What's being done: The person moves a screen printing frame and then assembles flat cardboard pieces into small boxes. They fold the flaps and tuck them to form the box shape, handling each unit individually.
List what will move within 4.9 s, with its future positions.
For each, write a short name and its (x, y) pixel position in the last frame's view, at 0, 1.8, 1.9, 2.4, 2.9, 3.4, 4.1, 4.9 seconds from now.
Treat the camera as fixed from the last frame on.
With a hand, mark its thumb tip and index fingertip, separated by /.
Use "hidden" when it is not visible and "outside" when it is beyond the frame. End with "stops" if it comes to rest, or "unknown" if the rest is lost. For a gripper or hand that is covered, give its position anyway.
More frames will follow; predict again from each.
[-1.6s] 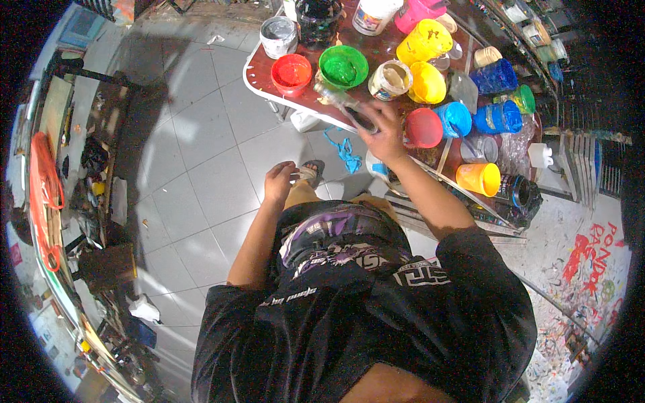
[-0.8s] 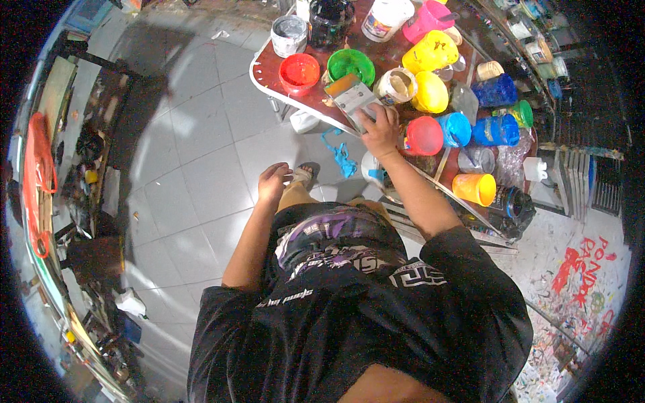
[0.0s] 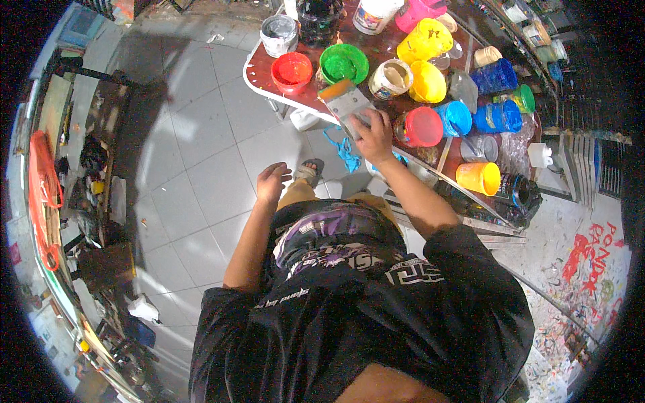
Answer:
metal squeegee with green ink on its blade: (349, 108) (352, 127) (358, 128) (354, 113) (364, 120) (489, 53) outside hidden
left hand: (282, 166)/(285, 163) (264, 143)/(268, 146) (264, 143)/(267, 145) (265, 143)/(268, 144) (273, 133)/(279, 134) (271, 107)/(278, 108) (231, 86)/(231, 86) (234, 70)/(238, 70)
right hand: (358, 130)/(350, 114) (356, 149)/(362, 132) (359, 145)/(369, 130) (364, 128)/(362, 125) (378, 141)/(369, 132) (479, 75)/(471, 59) outside unknown

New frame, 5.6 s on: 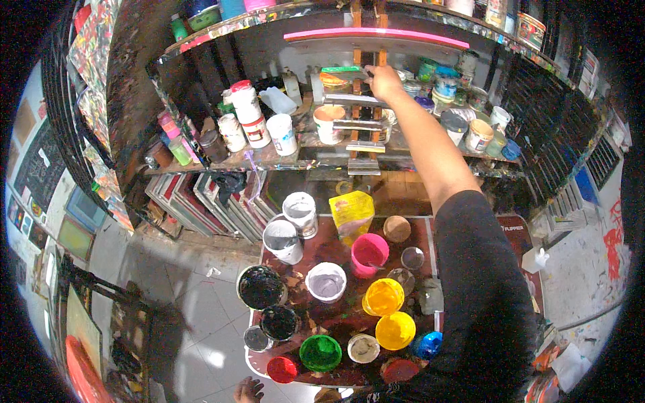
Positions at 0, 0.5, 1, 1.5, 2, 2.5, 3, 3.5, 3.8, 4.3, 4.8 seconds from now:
metal squeegee with green ink on its blade: (344, 72) (352, 71) (349, 72) outside (363, 6) (364, 7) outside hidden hidden hidden hidden
left hand: (245, 382)/(250, 375) (241, 385)/(247, 379) (242, 384)/(246, 378) (239, 376)/(245, 368) (235, 386)/(239, 380) (237, 392)/(241, 384) (232, 386)/(235, 381) (236, 392)/(238, 384) (241, 402)/(243, 393) (285, 401)/(286, 391) outside
right hand: (365, 81)/(366, 70) (368, 82)/(366, 69) (377, 76)/(369, 62) (406, 11)/outside (386, 17)/(385, 8) (393, 21)/(384, 14) (481, 9)/outside (549, 267)/(515, 248) (527, 387)/(512, 355) unknown

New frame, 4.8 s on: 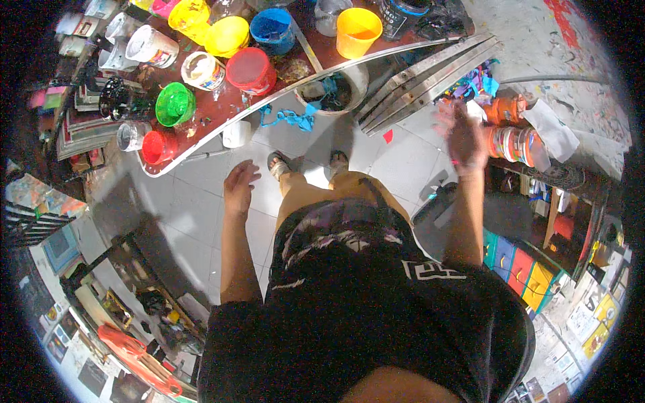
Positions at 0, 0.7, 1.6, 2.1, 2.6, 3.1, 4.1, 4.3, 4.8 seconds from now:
light blue rag: hidden hidden hidden hidden (482, 87) (482, 87) (479, 83) (490, 78) (553, 99)
left hand: (250, 166)/(250, 162) (239, 272)/(239, 270) (292, 295)/(301, 294) (345, 245)/(350, 234) (324, 139)/(320, 135) (397, 134)/(391, 134) (461, 90)/(453, 88) (481, 82)/(475, 80) (558, 98)/(558, 90)
right hand: (475, 120)/(448, 102) (314, 112)/(321, 99) (192, 173)/(190, 166) (183, 243)/(179, 239) (351, 311)/(351, 313) (468, 211)/(473, 212) (484, 87)/(484, 90) (496, 87)/(495, 86) (586, 118)/(577, 92)

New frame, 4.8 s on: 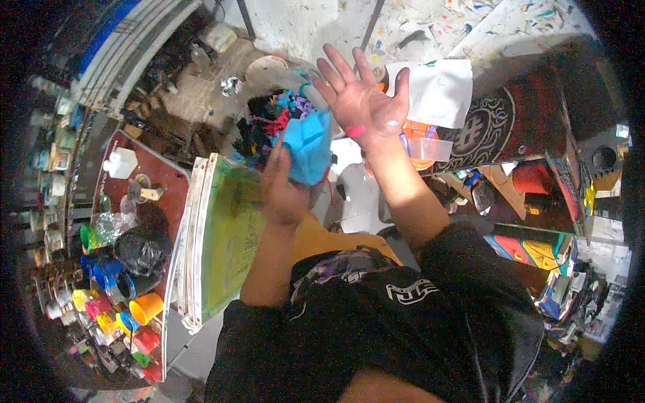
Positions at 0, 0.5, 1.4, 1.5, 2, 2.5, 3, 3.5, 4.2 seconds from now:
light blue rag: (307, 147) (361, 143) (375, 174) (395, 163) (395, 130) (331, 88) (317, 131) (351, 160) (334, 151)
left hand: (295, 157)/(292, 131) (354, 154)/(358, 143) (365, 184)/(363, 168) (391, 173)/(384, 159) (391, 116)/(377, 125) (305, 74)/(310, 81) (334, 146)/(305, 111) (255, 167)/(331, 132) (296, 150)/(328, 132)
right hand: (409, 69)/(351, 46) (435, 103)/(369, 71) (464, 89)/(377, 43) (440, 79)/(371, 50) (385, 90)/(346, 74) (317, 166)/(306, 123) (345, 116)/(324, 97) (365, 144)/(356, 150) (327, 108)/(330, 103)

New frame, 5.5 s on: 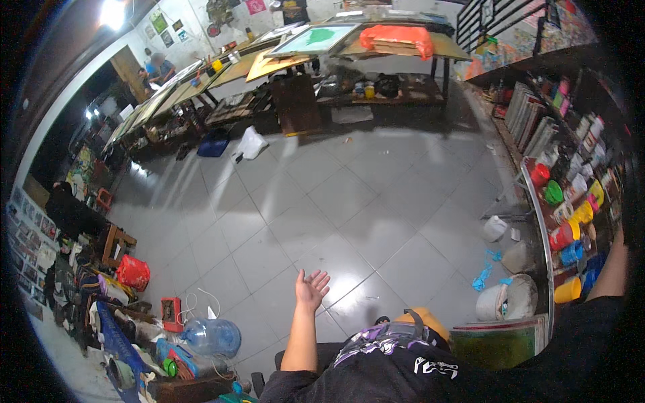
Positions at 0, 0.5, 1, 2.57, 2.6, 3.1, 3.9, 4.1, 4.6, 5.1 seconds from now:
aluminium screen printing frame with green ink: (314, 39) (314, 39) (314, 39) (311, 42) (311, 42) (315, 41) (319, 23) (320, 21) (281, 32) (258, 45)
left hand: (300, 267)/(319, 269) (256, 202)/(272, 207) (239, 159)/(250, 166) (280, 53)/(276, 60) (280, 53)/(276, 60) (283, 50)/(279, 57) (281, 36)/(282, 38) (284, 35)/(286, 35) (283, 30)/(287, 30) (287, 42)/(294, 44)

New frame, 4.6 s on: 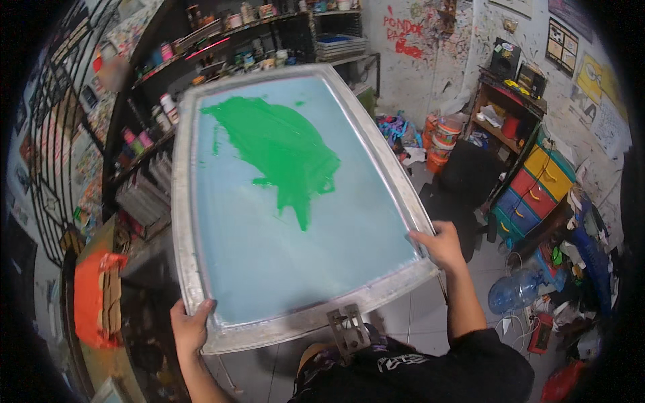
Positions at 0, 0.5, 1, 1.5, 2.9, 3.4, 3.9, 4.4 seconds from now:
aluminium screen printing frame with green ink: (292, 196) (358, 216) (414, 110) (389, 64) (362, 38) stops
left hand: (209, 302)/(205, 299) (262, 265)/(258, 264) (356, 132)/(345, 138) (355, 81)/(349, 87) (349, 53)/(346, 57) (353, 52)/(349, 57) (351, 54)/(348, 58) (350, 57)/(346, 61)
right hand: (412, 237)/(419, 234) (461, 306)/(470, 306) (484, 188)/(491, 193) (465, 105)/(472, 104) (411, 49)/(416, 50) stops

